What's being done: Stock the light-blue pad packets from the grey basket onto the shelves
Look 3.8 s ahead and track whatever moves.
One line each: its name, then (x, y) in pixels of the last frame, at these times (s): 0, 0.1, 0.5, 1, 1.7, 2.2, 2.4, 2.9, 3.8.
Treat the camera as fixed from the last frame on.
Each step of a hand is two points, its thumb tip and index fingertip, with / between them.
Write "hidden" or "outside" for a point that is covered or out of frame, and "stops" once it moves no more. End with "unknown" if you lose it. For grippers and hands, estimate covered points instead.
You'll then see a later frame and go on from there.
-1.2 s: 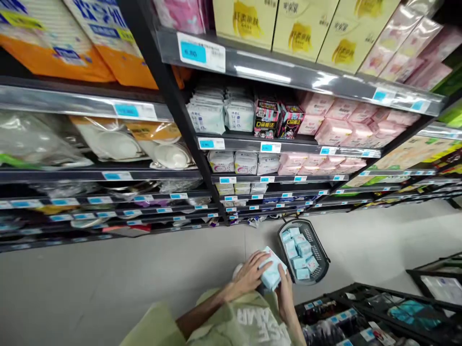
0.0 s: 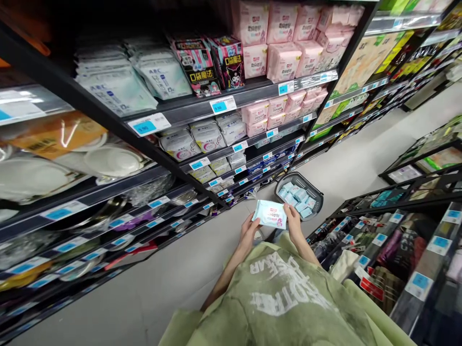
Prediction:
light-blue pad packet: (271, 214) (271, 214) (268, 214) (267, 214) (268, 217) (261, 219) (262, 220) (265, 219) (259, 219)
left hand: (259, 217)/(260, 210) (259, 217)/(260, 210) (256, 218)/(257, 211) (254, 217)/(254, 211) (264, 228)/(267, 213) (258, 219)/(258, 214) (253, 216)/(253, 214) (253, 215)/(255, 217) (260, 224)/(256, 215)
right hand: (285, 205)/(282, 206) (285, 205)/(282, 206) (281, 206)/(281, 206) (280, 206)/(278, 209) (278, 208)/(278, 215) (267, 226)/(268, 210) (269, 223)/(270, 211) (276, 216)/(278, 211) (274, 224)/(275, 211)

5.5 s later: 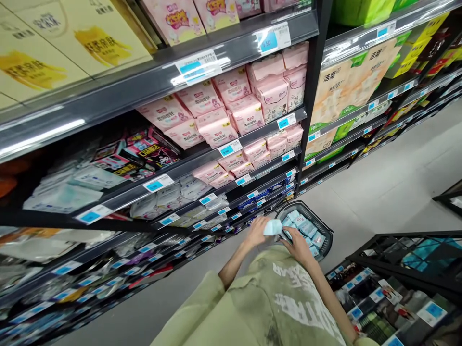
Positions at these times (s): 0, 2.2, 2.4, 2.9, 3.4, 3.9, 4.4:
light-blue pad packet: hidden hidden hidden hidden (305, 228) (298, 229) (277, 242)
left hand: (269, 234)/(271, 219) (248, 189)/(245, 186) (272, 216)/(276, 212) (272, 248)/(272, 247) (276, 245)/(275, 241) (274, 248)/(272, 245) (274, 237)/(271, 240)
right hand: (283, 239)/(281, 230) (316, 272)/(318, 270) (315, 278)/(321, 276) (304, 246)/(311, 250) (299, 225)/(312, 229) (298, 228)/(297, 229) (284, 233)/(278, 241)

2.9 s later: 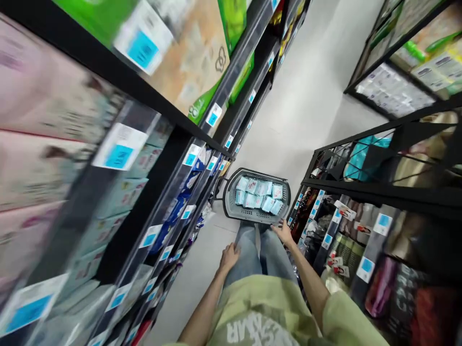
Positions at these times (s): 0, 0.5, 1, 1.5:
light-blue pad packet: hidden (262, 185) (256, 198) (242, 229)
left hand: (241, 247)/(240, 243) (243, 233)/(240, 228) (244, 237)/(240, 233) (236, 231)/(236, 229)
right hand: (271, 223)/(279, 216) (255, 188)/(268, 182) (256, 198)/(255, 197) (244, 216)/(243, 226)

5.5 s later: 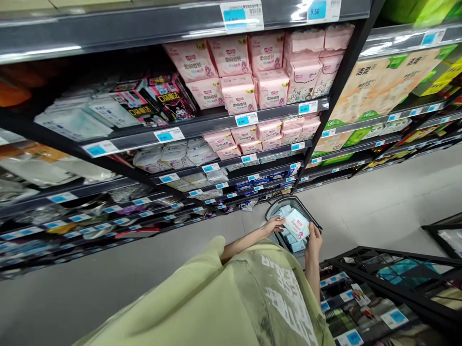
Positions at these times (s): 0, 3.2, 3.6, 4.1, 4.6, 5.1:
light-blue pad packet: (297, 225) (239, 224) (230, 211) (267, 198) (281, 172) (292, 158)
left hand: (285, 219)/(285, 220) (228, 219)/(235, 215) (224, 207)/(232, 206) (262, 199)/(263, 194) (280, 175)/(276, 168) (290, 162)/(285, 159)
right hand: (311, 223)/(310, 223) (243, 226)/(256, 222) (228, 213)/(242, 212) (285, 215)/(286, 216) (311, 230)/(307, 231) (310, 248)/(306, 251)

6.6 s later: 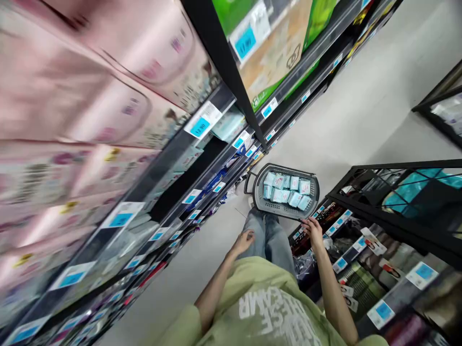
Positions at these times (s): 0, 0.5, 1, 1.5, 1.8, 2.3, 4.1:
light-blue pad packet: (280, 196) (278, 193) (276, 195) (271, 207) (257, 215) (254, 211) (241, 215)
left hand: (255, 237)/(256, 234) (260, 235)/(261, 235) (259, 234)/(260, 235) (257, 221)/(255, 215) (256, 222)/(255, 218) (256, 218)/(254, 212) (237, 221)/(243, 218)
right hand: (308, 220)/(309, 218) (271, 198)/(283, 196) (281, 197)/(278, 201) (277, 204)/(273, 207) (264, 209)/(261, 215) (261, 207)/(263, 210) (253, 207)/(255, 210)

